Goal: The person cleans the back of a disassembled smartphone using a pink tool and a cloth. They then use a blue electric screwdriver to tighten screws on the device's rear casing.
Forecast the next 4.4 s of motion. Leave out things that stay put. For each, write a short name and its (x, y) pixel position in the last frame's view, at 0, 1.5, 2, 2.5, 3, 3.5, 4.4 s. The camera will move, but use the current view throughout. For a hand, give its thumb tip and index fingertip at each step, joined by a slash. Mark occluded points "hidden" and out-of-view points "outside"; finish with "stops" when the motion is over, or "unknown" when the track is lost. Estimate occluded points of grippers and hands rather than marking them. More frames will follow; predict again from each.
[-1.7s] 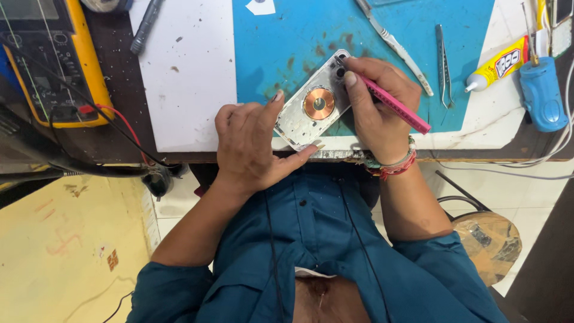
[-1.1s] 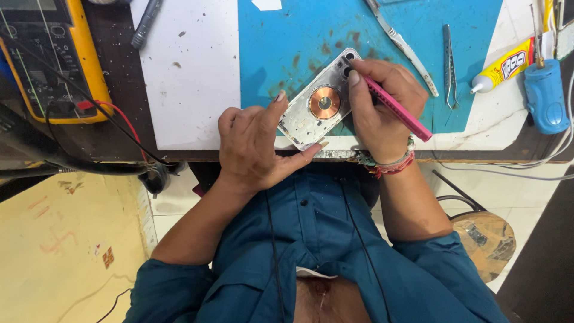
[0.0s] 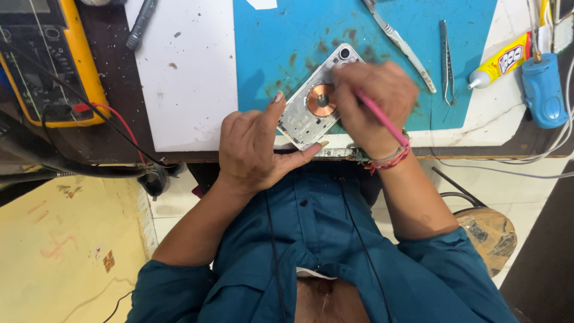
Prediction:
pink-handled scraping tool: (377, 111) (377, 107) (361, 124) (356, 122) (356, 125) (343, 149) (325, 163)
left hand: (318, 144)/(279, 94) (322, 143)/(278, 96) (322, 143)/(277, 94) (319, 145)/(268, 92) (322, 144)/(266, 92) (321, 144)/(263, 85) (318, 141)/(251, 79)
right hand: (340, 73)/(341, 68) (347, 68)/(345, 62) (329, 92)/(325, 88) (321, 95)/(319, 91) (322, 100)/(321, 91) (313, 103)/(308, 97) (307, 115)/(303, 113)

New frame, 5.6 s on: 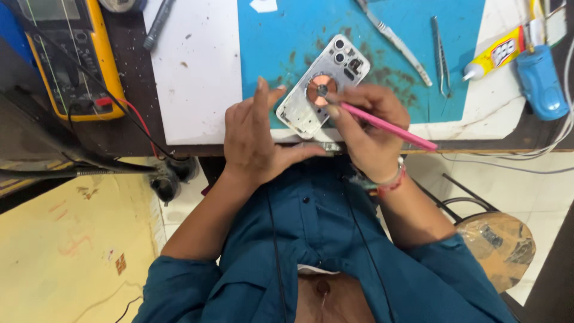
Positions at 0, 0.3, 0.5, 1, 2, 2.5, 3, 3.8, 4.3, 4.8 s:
disassembled white smartphone with copper coil: (322, 88) (322, 87) (322, 87) (322, 87) (320, 84) (324, 81) stops
pink-handled scraping tool: (381, 124) (370, 169) (349, 152) (367, 95) (340, 91) hidden hidden hidden hidden hidden
left hand: (316, 152)/(258, 88) (302, 166)/(305, 160) (290, 154)/(288, 151) (300, 147)/(274, 90) (317, 139)/(289, 95) (312, 140)/(287, 84) (310, 141)/(292, 90) (310, 138)/(291, 87) (309, 134)/(291, 87) (304, 129)/(293, 87)
right hand: (336, 116)/(344, 107) (322, 176)/(329, 161) (370, 148)/(400, 112) (351, 91)/(353, 79) (321, 84)/(317, 72) (309, 113)/(299, 98) (310, 115)/(302, 100) (310, 122)/(299, 104) (307, 124)/(297, 110) (304, 124)/(295, 112)

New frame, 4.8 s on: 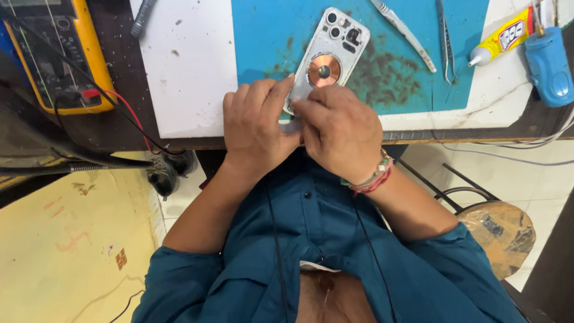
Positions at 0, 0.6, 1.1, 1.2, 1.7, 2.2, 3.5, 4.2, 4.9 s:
disassembled white smartphone with copper coil: (326, 67) (326, 67) (325, 68) (326, 66) (323, 68) (327, 68) (327, 65) (344, 73) (347, 82)
pink-handled scraping tool: hidden hidden hidden hidden hidden hidden (344, 95) (406, 109) (331, 142)
left hand: (304, 120)/(291, 76) (308, 122)/(292, 76) (306, 121)/(292, 76) (301, 119)/(292, 76) (299, 118)/(289, 76) (308, 126)/(293, 77) (317, 137)/(292, 72) (319, 126)/(301, 66) (294, 135)/(284, 137)
right hand: (303, 114)/(294, 103) (306, 110)/(298, 98) (304, 109)/(296, 97) (303, 111)/(294, 100) (301, 120)/(290, 108) (311, 105)/(300, 89) (303, 118)/(288, 99) (377, 92)/(376, 84) (308, 142)/(307, 128)

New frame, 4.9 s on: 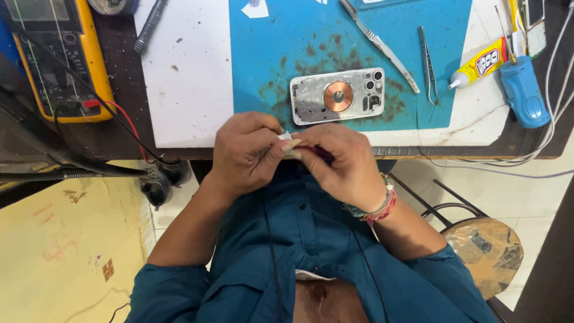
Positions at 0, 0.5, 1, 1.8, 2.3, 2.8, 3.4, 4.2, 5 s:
pink-handled scraping tool: (323, 151) (337, 99) (336, 95) (336, 113) stops
left hand: (288, 143)/(279, 145) (300, 128)/(283, 82) (297, 125)/(284, 83) (300, 125)/(282, 82) (297, 125)/(284, 80) (297, 126)/(287, 72) stops
right hand: (301, 151)/(300, 137) (311, 89)/(298, 78) (301, 93)/(293, 79) (308, 115)/(297, 106) (310, 102)/(296, 89) (309, 110)/(297, 98) (306, 104)/(295, 91) (303, 109)/(292, 97) (303, 123)/(292, 109)

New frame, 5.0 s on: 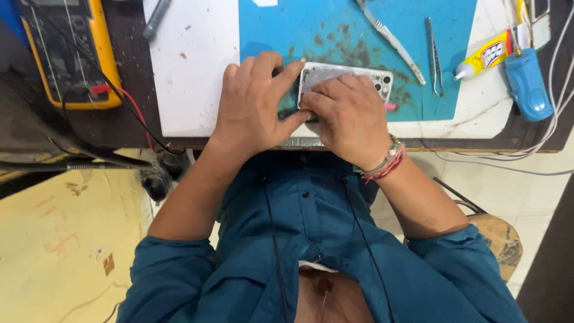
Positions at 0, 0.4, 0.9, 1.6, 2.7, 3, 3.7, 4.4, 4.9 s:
pink-handled scraping tool: (348, 104) (348, 99) (351, 100) (349, 108) (352, 110) (353, 109) (351, 109) (360, 104) (421, 102)
left hand: (307, 118)/(302, 60) (310, 118)/(303, 61) (309, 118)/(303, 63) (309, 115)/(303, 56) (311, 116)/(308, 57) (311, 117)/(305, 59) (309, 124)/(306, 67) (307, 117)/(304, 61) (302, 104)/(291, 71)
right hand: (315, 116)/(305, 103) (320, 114)/(307, 103) (316, 120)/(305, 105) (321, 105)/(308, 90) (318, 107)/(309, 92) (323, 110)/(313, 94) (315, 128)/(307, 112) (329, 122)/(315, 108) (403, 80)/(402, 75)

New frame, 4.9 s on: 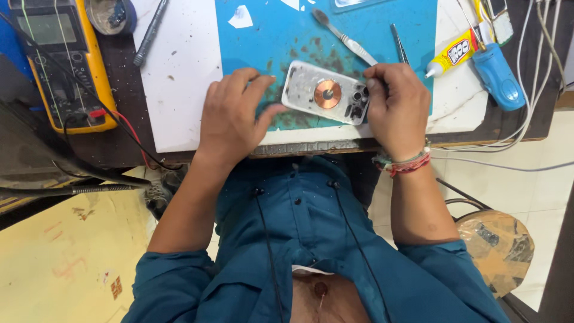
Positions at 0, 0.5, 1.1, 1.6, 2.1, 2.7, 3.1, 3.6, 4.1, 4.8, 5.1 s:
disassembled white smartphone with copper coil: (326, 92) (307, 89) (307, 89) (309, 86) (309, 87) (307, 84) (307, 84) (302, 87) (307, 96) (303, 96) (303, 91)
pink-handled scraping tool: (395, 97) (341, 138) (347, 107) (334, 66) (336, 68) (344, 127) (318, 149) (343, 131) (365, 98) (356, 79) (356, 75)
left hand: (283, 107)/(270, 78) (303, 133)/(300, 115) (276, 110)/(248, 98) (317, 139)/(283, 83) (317, 136)/(284, 88) (300, 142)/(287, 106) (300, 147)/(296, 145) (291, 112)/(276, 77) (309, 131)/(302, 85) (310, 125)/(302, 86) (309, 123)/(302, 82)
right hand: (376, 79)/(374, 74) (326, 129)/(333, 118) (325, 102)/(319, 95) (306, 78)/(294, 67) (304, 76)/(293, 67) (320, 114)/(316, 106) (306, 153)/(305, 139) (328, 126)/(328, 114) (336, 89)/(337, 81) (327, 68)/(320, 61) (326, 67)/(315, 59)

